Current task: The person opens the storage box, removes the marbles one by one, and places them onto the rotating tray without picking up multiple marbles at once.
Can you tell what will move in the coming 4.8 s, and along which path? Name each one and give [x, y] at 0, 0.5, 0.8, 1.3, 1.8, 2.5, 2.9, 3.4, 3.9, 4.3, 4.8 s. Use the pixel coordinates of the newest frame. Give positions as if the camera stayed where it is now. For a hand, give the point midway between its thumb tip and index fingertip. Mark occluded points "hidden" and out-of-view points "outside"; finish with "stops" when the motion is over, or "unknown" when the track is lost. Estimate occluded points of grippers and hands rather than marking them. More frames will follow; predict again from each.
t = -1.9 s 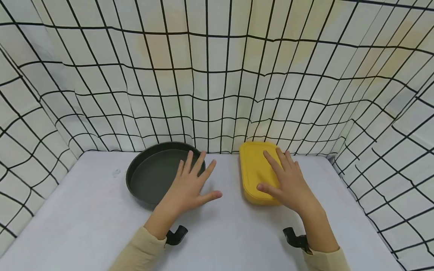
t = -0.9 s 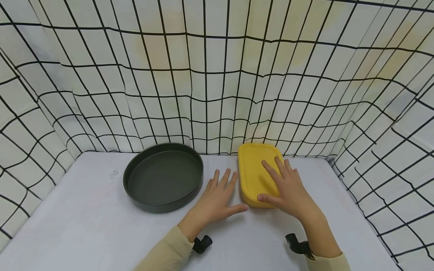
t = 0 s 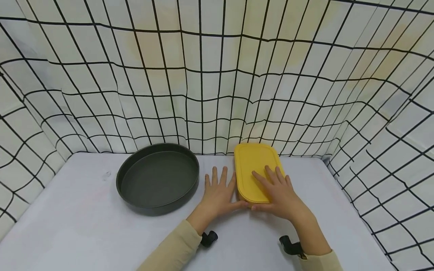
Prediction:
yellow plastic box lid: [259, 172] [259, 172] [260, 172] [261, 169] [263, 163] [267, 154] [276, 146] [301, 158] [311, 166] [309, 173] [304, 186]
right hand: [244, 190] [243, 192] [244, 191] [245, 186] [251, 179] [266, 166] [286, 158] [318, 157] [333, 162] [324, 166] [308, 187]

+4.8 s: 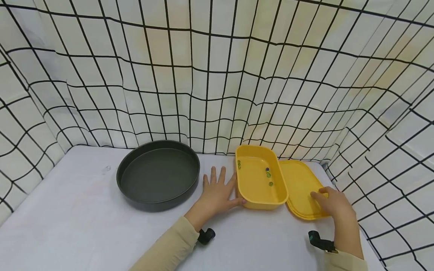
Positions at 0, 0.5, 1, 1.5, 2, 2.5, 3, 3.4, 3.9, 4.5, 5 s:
right hand: [307, 190] [284, 176] [252, 178] [244, 182] [240, 179] [234, 180] [234, 189] [236, 192] [237, 194] [240, 170] [236, 163]

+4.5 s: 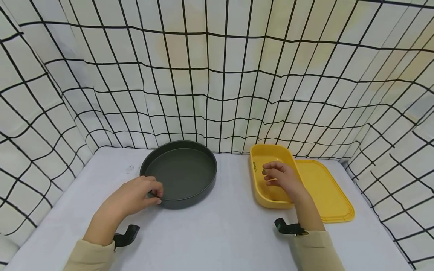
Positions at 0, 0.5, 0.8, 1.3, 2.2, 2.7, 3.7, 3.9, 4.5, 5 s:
yellow-green glass marble: [264, 172] [259, 166] [255, 161] [225, 151] hidden hidden hidden hidden hidden hidden
right hand: [256, 169] [252, 161] [246, 158] [219, 146] [184, 177] [181, 185] [255, 160] [251, 166] [249, 184] [252, 191]

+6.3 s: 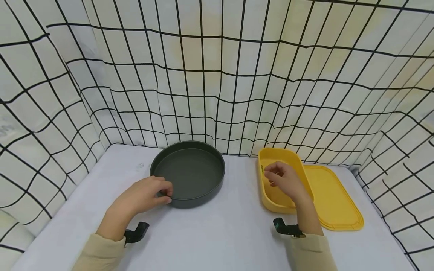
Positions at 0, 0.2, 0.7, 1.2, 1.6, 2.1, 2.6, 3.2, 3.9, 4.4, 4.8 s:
green glass marble: hidden [260, 171] [244, 176] [224, 177] [199, 173] hidden hidden hidden hidden hidden [192, 167]
right hand: [256, 172] [251, 169] [237, 171] [218, 173] [192, 170] [178, 180] [177, 187] [187, 174] [257, 158] [257, 164] [255, 169]

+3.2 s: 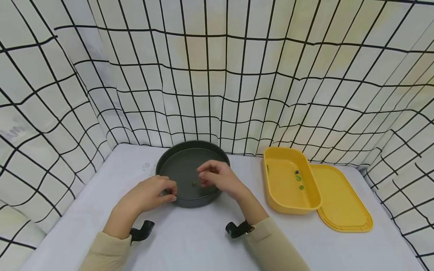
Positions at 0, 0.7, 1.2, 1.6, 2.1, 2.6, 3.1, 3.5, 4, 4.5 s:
green glass marble: [268, 170] hidden hidden hidden hidden hidden hidden hidden [262, 165] [240, 167]
right hand: [192, 173] [262, 157] [263, 163] [260, 169] [260, 173] [261, 179] [261, 179] [260, 171] [254, 162] [233, 164]

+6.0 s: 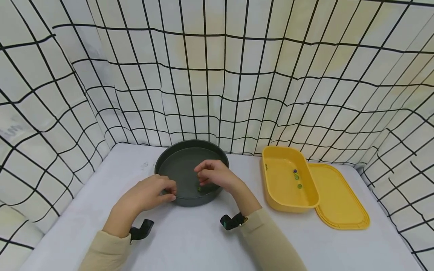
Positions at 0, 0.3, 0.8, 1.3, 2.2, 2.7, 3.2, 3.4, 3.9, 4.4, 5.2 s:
green glass marble: [267, 166] [267, 166] [267, 166] [267, 166] hidden hidden hidden hidden hidden hidden [258, 162]
right hand: [190, 172] [187, 178] [184, 190] [183, 187] [249, 152] [260, 158] [256, 163] [257, 166] [257, 176] [259, 172] [249, 159]

